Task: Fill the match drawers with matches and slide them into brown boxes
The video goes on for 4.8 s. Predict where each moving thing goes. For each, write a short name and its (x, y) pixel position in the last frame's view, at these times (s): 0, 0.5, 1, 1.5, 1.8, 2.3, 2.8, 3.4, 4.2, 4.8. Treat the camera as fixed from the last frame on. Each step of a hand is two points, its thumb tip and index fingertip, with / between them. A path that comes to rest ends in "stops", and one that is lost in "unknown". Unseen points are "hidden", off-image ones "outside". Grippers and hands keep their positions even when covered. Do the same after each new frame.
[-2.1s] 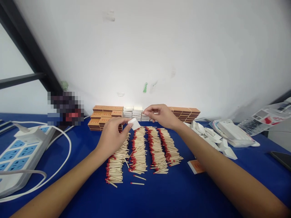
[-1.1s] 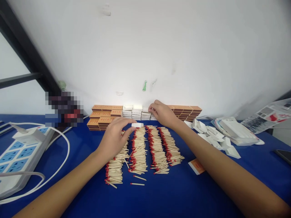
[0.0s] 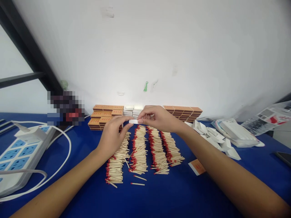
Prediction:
white match drawer: (134, 122) (147, 108) stops
white match drawer: hidden hidden hidden (177, 125) (177, 125) (174, 125) (156, 111) stops
left hand: (132, 123)/(134, 119) (136, 127)/(134, 114) (135, 128)/(134, 114) (135, 129)/(136, 115) (135, 129)/(137, 116) (136, 130)/(138, 121) (137, 131)/(139, 123) (139, 132)/(141, 125) stops
right hand: (138, 121)/(139, 122) (151, 107)/(150, 110) (148, 109)/(147, 112) (156, 102)/(154, 105) (175, 125)/(177, 124) (174, 124)/(174, 124) (158, 112)/(157, 115) (160, 112)/(158, 114) (158, 114)/(158, 116) (158, 114)/(157, 112)

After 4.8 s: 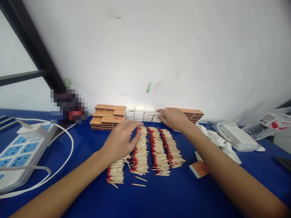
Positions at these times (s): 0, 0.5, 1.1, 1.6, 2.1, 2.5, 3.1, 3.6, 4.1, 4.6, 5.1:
white match drawer: hidden (175, 125) (161, 108) (160, 110) (159, 109) (159, 111) (158, 111) (159, 111) (159, 111) hidden hidden
white match drawer: hidden (179, 129) (179, 129) (179, 129) (179, 129) (179, 129) (179, 129) (179, 129) (178, 129) (160, 105) (159, 108)
right hand: (160, 116)/(159, 113) (177, 128)/(178, 128) (165, 112)/(163, 112) (163, 114)/(162, 112) (165, 111)/(164, 113) (163, 112)/(162, 114) (163, 112)/(161, 114) (169, 107)/(170, 110) (180, 135)/(181, 132) (164, 109)/(162, 111) (165, 109)/(161, 111)

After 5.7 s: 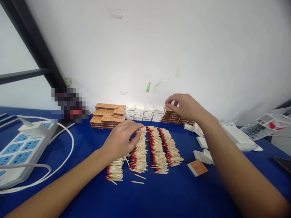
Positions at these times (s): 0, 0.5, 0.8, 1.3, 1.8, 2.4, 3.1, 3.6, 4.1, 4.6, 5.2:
brown matchbox sleeve: (198, 168) (198, 168) (198, 168) (198, 168) (194, 170) (161, 154) (152, 149) (152, 154) (150, 150) (152, 154) (151, 145)
white match drawer: (192, 170) (192, 170) (192, 170) (192, 170) (188, 170) (152, 153) hidden hidden hidden (143, 157) (143, 155)
left hand: (141, 132)/(145, 129) (133, 132)/(138, 128) (128, 133)/(133, 129) (129, 136)/(135, 133) (140, 147)/(146, 144) (154, 170)/(155, 150) (149, 155)/(152, 142) (148, 158)/(152, 146) (148, 156)/(150, 144) (152, 161)/(156, 148) (153, 157)/(151, 142)
right hand: (168, 105)/(167, 107) (194, 122)/(199, 126) (195, 125)/(202, 130) (200, 151)/(195, 145) (200, 168)/(193, 158) (172, 165)/(165, 152) (161, 156)/(161, 147) (160, 156)/(160, 151) (160, 153)/(158, 149) (158, 158)/(159, 152) (165, 156)/(162, 150)

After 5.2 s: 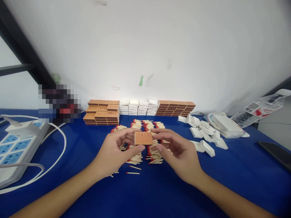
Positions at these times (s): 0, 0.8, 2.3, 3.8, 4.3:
brown matchbox sleeve: (143, 138) (144, 144) (168, 114) (87, 114) hidden
white match drawer: (136, 148) (137, 147) (138, 145) (126, 158) (126, 159)
bunch of red-tipped matches: hidden hidden (138, 145) (125, 157) (125, 158)
left hand: (145, 149)/(143, 135) (145, 151)/(145, 138) (141, 153)/(137, 139) (127, 167)/(125, 152) (126, 167)/(126, 152)
right hand: (157, 147)/(154, 142) (152, 149)/(151, 144) (169, 117)/(173, 120) (83, 118)/(91, 113) (81, 121)/(78, 117)

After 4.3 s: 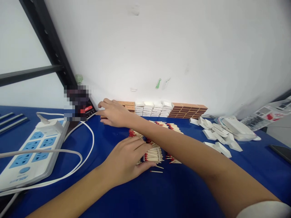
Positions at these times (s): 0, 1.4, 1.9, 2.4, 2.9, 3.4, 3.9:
white match drawer: (152, 156) (146, 138) (171, 131) (160, 122) (154, 123) (155, 124) (157, 121)
bunch of red-tipped matches: (153, 154) (146, 137) (170, 130) (160, 121) hidden hidden hidden
left hand: (155, 163)/(153, 149) (151, 146)/(149, 133) (174, 139)/(171, 126) (158, 117)/(157, 117) (151, 120)/(151, 122) (151, 122)/(152, 122) (153, 121)/(153, 120)
right hand: (102, 119)/(99, 115) (152, 129)/(154, 137) (176, 127)/(175, 132) (167, 120)/(166, 125) (160, 126)/(159, 127) (160, 126)/(158, 124) (164, 124)/(161, 122)

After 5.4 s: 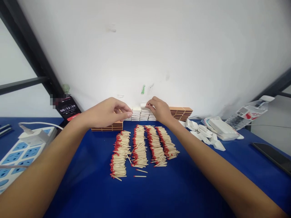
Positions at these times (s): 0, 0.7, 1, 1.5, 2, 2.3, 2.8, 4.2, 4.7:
small stack of brown matchboxes: (165, 110) (165, 110) (165, 110) (165, 110) (165, 110) (165, 109) (170, 108) (176, 128) (176, 128)
left hand: (134, 115)/(132, 117) (135, 119)/(134, 120) (135, 119)/(133, 120) (135, 137)/(138, 135) (128, 139)/(132, 138) (129, 140)/(133, 139) (128, 140)/(132, 139) (130, 143)/(135, 142) (130, 143)/(135, 142)
right hand: (147, 105)/(147, 107) (148, 107)/(147, 109) (150, 106)/(149, 107) (184, 110)/(184, 110) (164, 112)/(163, 105) (164, 113)/(163, 107) (171, 112)/(169, 106) stops

